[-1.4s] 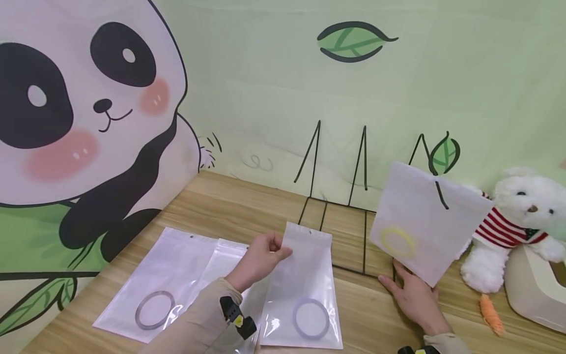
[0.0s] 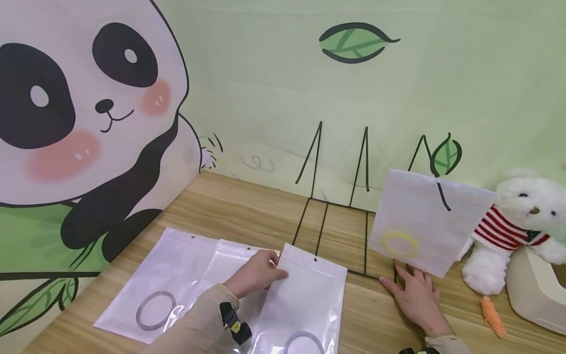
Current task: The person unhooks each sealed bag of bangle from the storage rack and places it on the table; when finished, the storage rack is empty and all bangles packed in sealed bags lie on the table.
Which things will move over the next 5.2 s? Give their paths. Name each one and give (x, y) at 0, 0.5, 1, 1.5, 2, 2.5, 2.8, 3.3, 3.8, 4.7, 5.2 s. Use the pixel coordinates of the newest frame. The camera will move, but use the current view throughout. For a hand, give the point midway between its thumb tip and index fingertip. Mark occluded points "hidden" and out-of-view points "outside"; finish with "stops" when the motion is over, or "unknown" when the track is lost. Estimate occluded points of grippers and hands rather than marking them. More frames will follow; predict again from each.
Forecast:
left hand: (281, 266) (280, 262) (282, 270) (279, 271) (277, 269) (290, 231) (296, 232) stops
right hand: (376, 261) (376, 261) (376, 260) (376, 261) (376, 260) (376, 260) (376, 260) (377, 260) (377, 260) (385, 270) (430, 266)

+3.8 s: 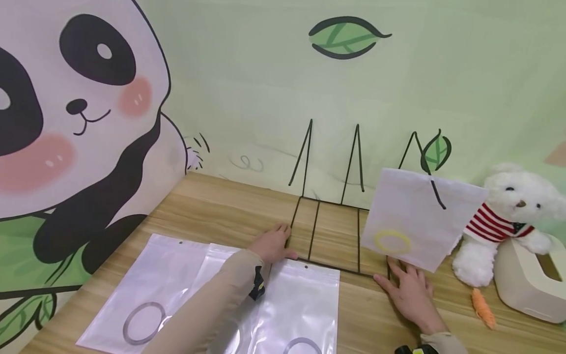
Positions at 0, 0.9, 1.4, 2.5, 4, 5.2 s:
sealed bag with yellow bangle: (421, 218) (421, 218) (421, 218) (421, 218) (420, 218) (432, 242)
right hand: (370, 258) (378, 267) (424, 263) (457, 209) (452, 214) (462, 210)

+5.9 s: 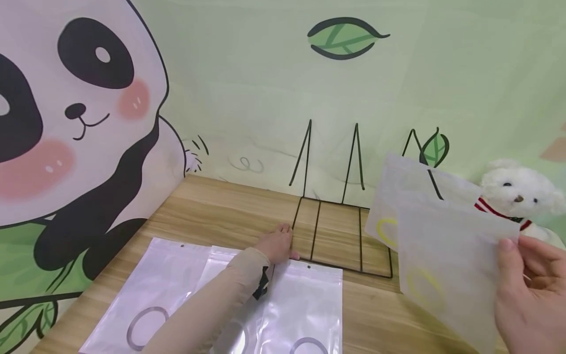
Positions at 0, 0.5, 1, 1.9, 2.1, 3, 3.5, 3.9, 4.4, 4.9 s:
sealed bag with yellow bangle: (455, 273) hidden hidden (386, 316) stops
sealed bag with yellow bangle: (417, 197) (417, 197) (417, 197) (417, 197) (417, 197) (417, 197) (417, 197) (419, 207) stops

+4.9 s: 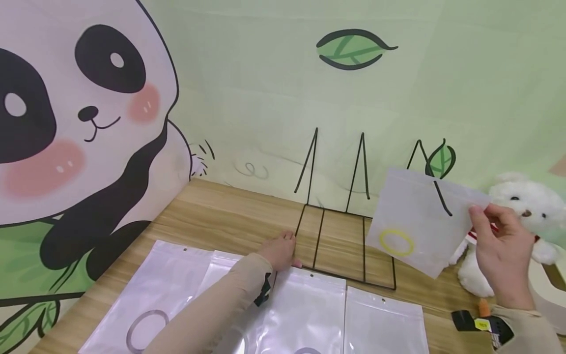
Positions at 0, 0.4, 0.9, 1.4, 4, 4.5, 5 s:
sealed bag with yellow bangle: (426, 221) (428, 223) (437, 234) (441, 242) hidden hidden outside

